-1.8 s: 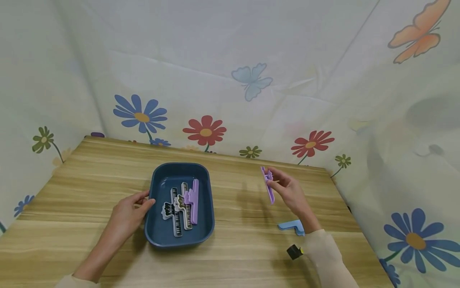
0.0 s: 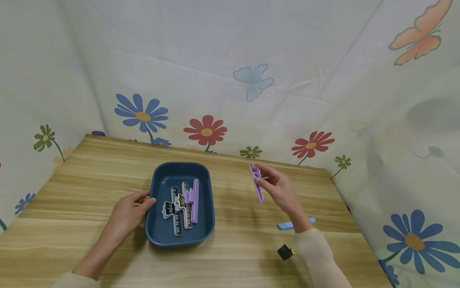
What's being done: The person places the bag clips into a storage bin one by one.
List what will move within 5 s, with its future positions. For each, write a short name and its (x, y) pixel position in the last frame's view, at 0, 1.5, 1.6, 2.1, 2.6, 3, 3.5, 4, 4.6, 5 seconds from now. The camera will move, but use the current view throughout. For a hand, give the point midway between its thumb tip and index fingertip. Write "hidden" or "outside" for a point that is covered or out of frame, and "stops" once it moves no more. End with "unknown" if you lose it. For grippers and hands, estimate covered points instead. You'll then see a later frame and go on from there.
purple bag clip: (257, 182) (211, 182) (208, 183) (200, 187) (195, 200) stops
right hand: (250, 172) (205, 173) (203, 173) (195, 177) (197, 181) (198, 181) (204, 176) (222, 173) (242, 175) (257, 177)

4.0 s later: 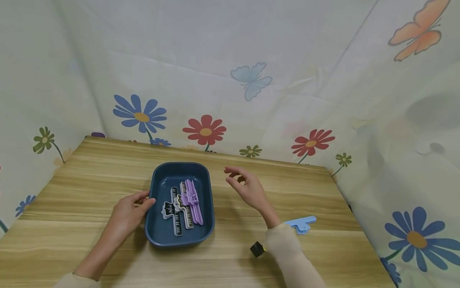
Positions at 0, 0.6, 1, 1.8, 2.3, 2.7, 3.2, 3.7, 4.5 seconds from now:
right hand: (221, 173) (242, 175) (256, 177) (268, 182) (271, 184) (273, 187) (278, 192) (284, 199) (296, 216)

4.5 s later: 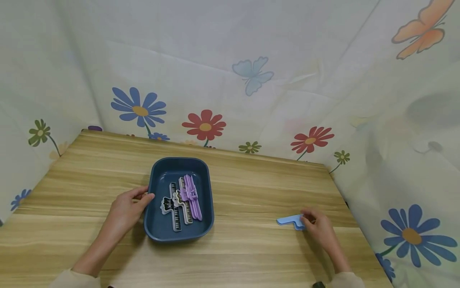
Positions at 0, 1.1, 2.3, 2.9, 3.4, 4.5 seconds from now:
blue bag clip: (295, 219) (286, 216) (284, 213) (285, 217) (288, 216) (304, 195)
right hand: (295, 213) (284, 220) (280, 216) (275, 214) (279, 208) (298, 186)

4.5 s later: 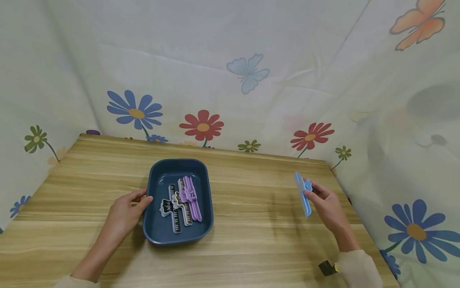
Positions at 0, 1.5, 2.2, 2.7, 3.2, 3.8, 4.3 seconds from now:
blue bag clip: (303, 194) (293, 182) (280, 181) (266, 179) (250, 179) (234, 180) (217, 183)
right hand: (299, 184) (287, 174) (274, 173) (260, 171) (243, 171) (228, 173) (211, 175)

